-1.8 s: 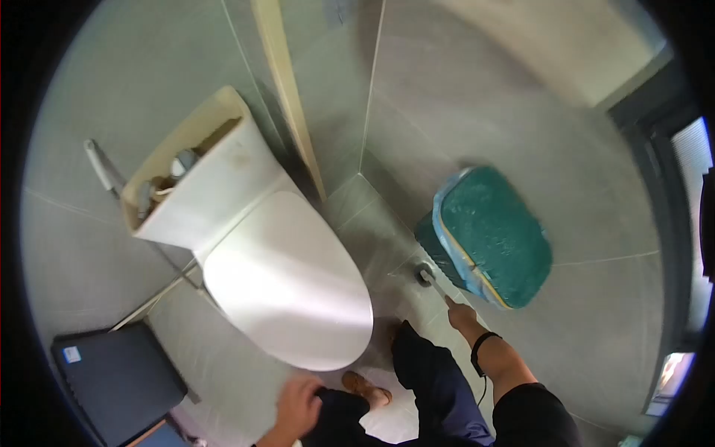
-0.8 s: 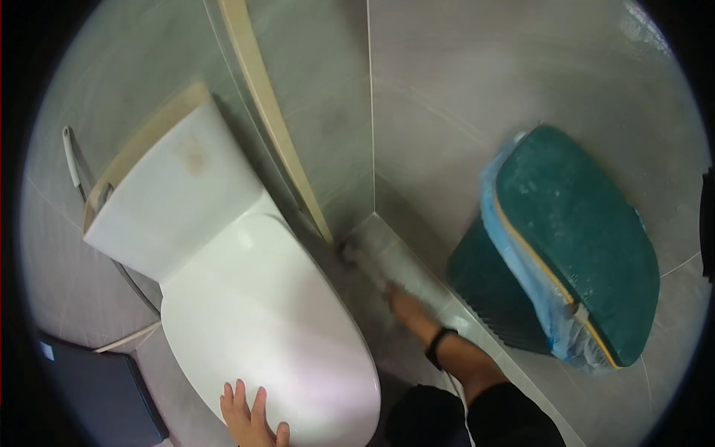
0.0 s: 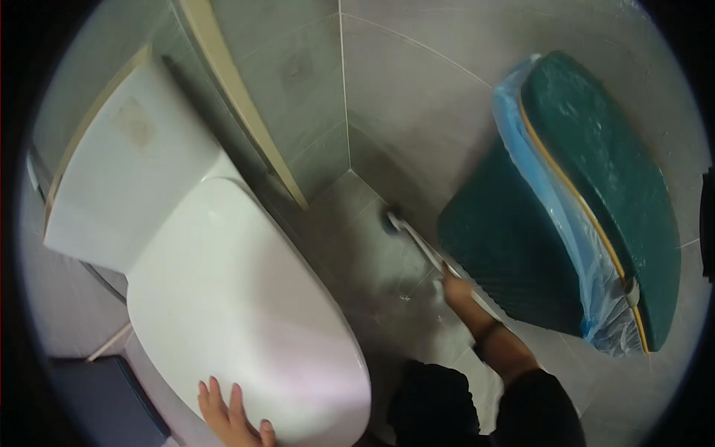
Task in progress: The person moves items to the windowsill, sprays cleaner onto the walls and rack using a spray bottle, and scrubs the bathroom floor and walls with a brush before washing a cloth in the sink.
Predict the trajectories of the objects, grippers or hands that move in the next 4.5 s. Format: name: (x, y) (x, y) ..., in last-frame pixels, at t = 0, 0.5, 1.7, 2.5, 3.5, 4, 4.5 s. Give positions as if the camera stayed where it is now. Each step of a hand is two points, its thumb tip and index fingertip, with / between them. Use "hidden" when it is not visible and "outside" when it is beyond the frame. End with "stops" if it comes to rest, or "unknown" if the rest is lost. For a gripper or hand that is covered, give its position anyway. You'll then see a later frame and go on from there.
white long-handled scrub brush: (421, 244) (464, 294) (406, 245) (354, 237) (458, 289) (432, 264) (452, 290)
right hand: (440, 283)/(443, 263) (477, 331)/(477, 328) (431, 278)/(422, 256) (389, 268)/(390, 252) (474, 343)/(474, 324) (458, 315)/(461, 298) (474, 336)/(481, 332)

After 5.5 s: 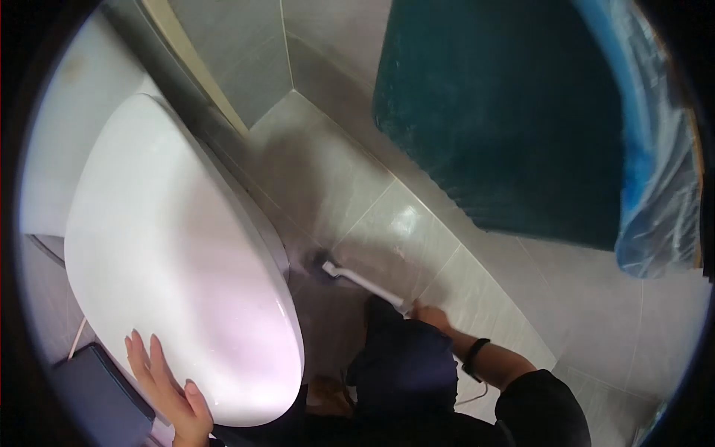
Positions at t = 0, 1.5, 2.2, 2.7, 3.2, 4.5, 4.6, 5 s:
white long-handled scrub brush: (361, 283) hidden outside hidden outside hidden hidden hidden
left hand: (184, 380)/(149, 340) (221, 318)/(167, 246) unknown
right hand: (411, 305)/(420, 297) (232, 117)/(235, 113) (322, 40)/(343, 1) outside outside unknown

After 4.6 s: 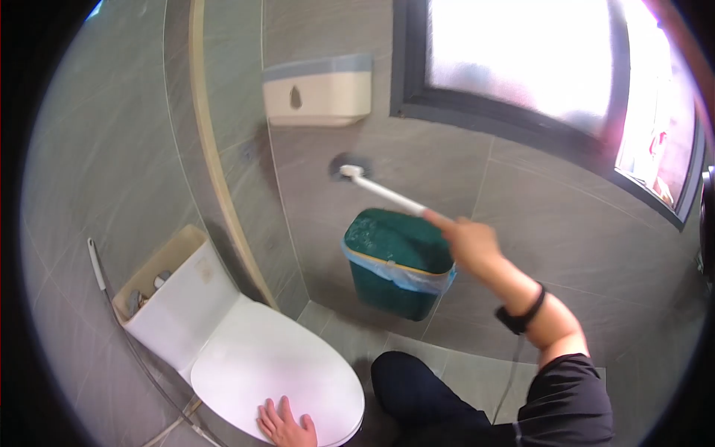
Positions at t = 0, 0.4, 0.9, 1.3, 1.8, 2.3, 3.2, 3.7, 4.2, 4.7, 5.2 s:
white long-handled scrub brush: (382, 191) (484, 188) (504, 192) (519, 203) (440, 181) (384, 158) (564, 217) (549, 222) (500, 254) (478, 235) (454, 223)
right hand: (466, 238)/(442, 214) (544, 245)/(530, 218) (561, 257)/(550, 226) (563, 266)/(555, 235) (501, 231)/(488, 204) (452, 193)/(435, 170) (602, 263)/(597, 235) (586, 276)/(586, 250) (543, 291)/(541, 270) (534, 265)/(525, 242) (513, 244)/(499, 220)

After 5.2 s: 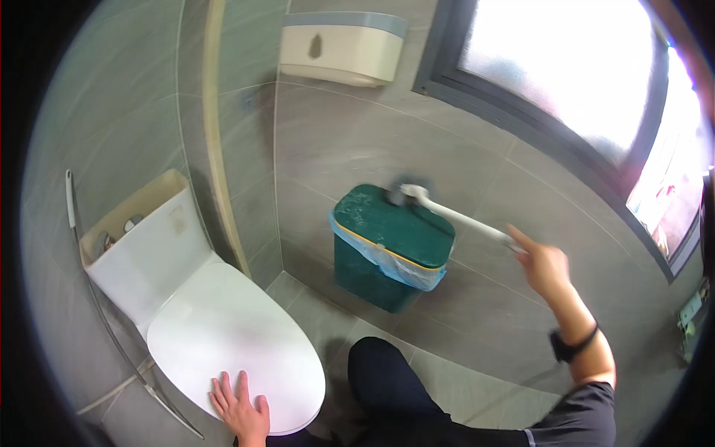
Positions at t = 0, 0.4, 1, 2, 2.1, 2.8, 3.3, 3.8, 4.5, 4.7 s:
white long-handled scrub brush: (458, 217) (393, 200) (296, 191) (276, 288) (276, 282) (270, 292) (295, 278) (362, 306) (310, 271) (352, 305)
right hand: (515, 252)/(506, 224) (467, 226)/(454, 202) (327, 221)/(316, 196) (294, 327)/(294, 319) (286, 321)/(286, 320) (279, 327)/(281, 341) (302, 306)/(305, 302) (378, 335)/(381, 328) (332, 307)/(337, 305) (355, 317)/(358, 309)

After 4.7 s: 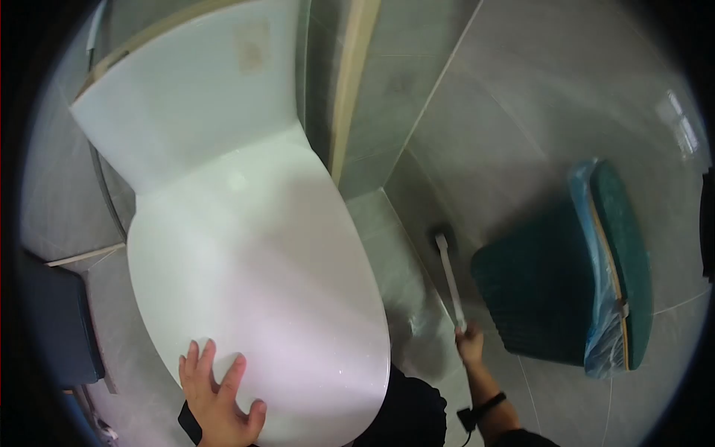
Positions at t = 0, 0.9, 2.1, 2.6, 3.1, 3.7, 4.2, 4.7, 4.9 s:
white long-handled scrub brush: (450, 278) (428, 306) (387, 268) (433, 323) (458, 376) (386, 359) (390, 352) (404, 325) (367, 340)
left hand: (260, 403)/(237, 363) (257, 395)/(235, 356) (256, 396)/(237, 357) (251, 398)/(240, 360) (257, 400)/(243, 359) (251, 397)/(238, 360) (249, 399)/(232, 361) (240, 394)/(224, 357) (240, 393)/(221, 356)
right hand: (447, 296)/(454, 286) (438, 343)/(442, 325) (395, 314)/(399, 299) (440, 364)/(447, 348) (462, 409)/(468, 392) (412, 390)/(415, 372) (415, 392)/(415, 375) (407, 369)/(415, 354) (389, 374)/(390, 356)

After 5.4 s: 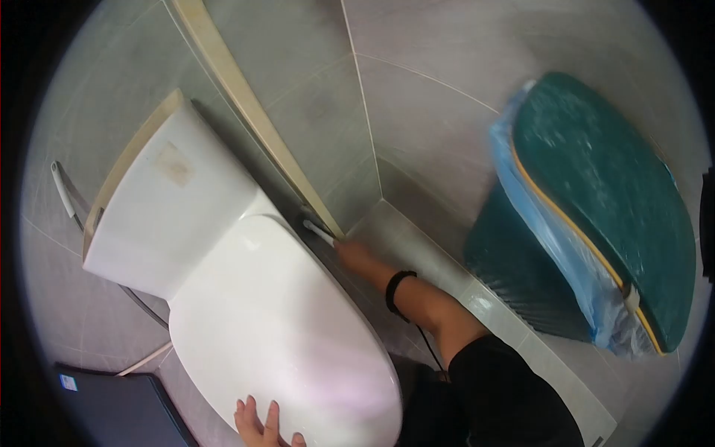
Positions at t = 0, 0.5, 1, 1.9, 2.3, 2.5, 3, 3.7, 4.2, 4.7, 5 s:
white long-handled scrub brush: (320, 232) (319, 237) (313, 223) (309, 238) (306, 234) (318, 224) (315, 222) (309, 223) (341, 258) (400, 316) (320, 227)
right hand: (341, 253)/(340, 241) (321, 238)/(321, 248) (324, 244)/(330, 244) (334, 253)/(335, 253) (324, 249)/(324, 245) (332, 246)/(332, 244) (334, 242)/(333, 236) (324, 238)/(324, 236) (366, 279)/(363, 270) (426, 339)/(420, 324) (338, 248)/(340, 242)

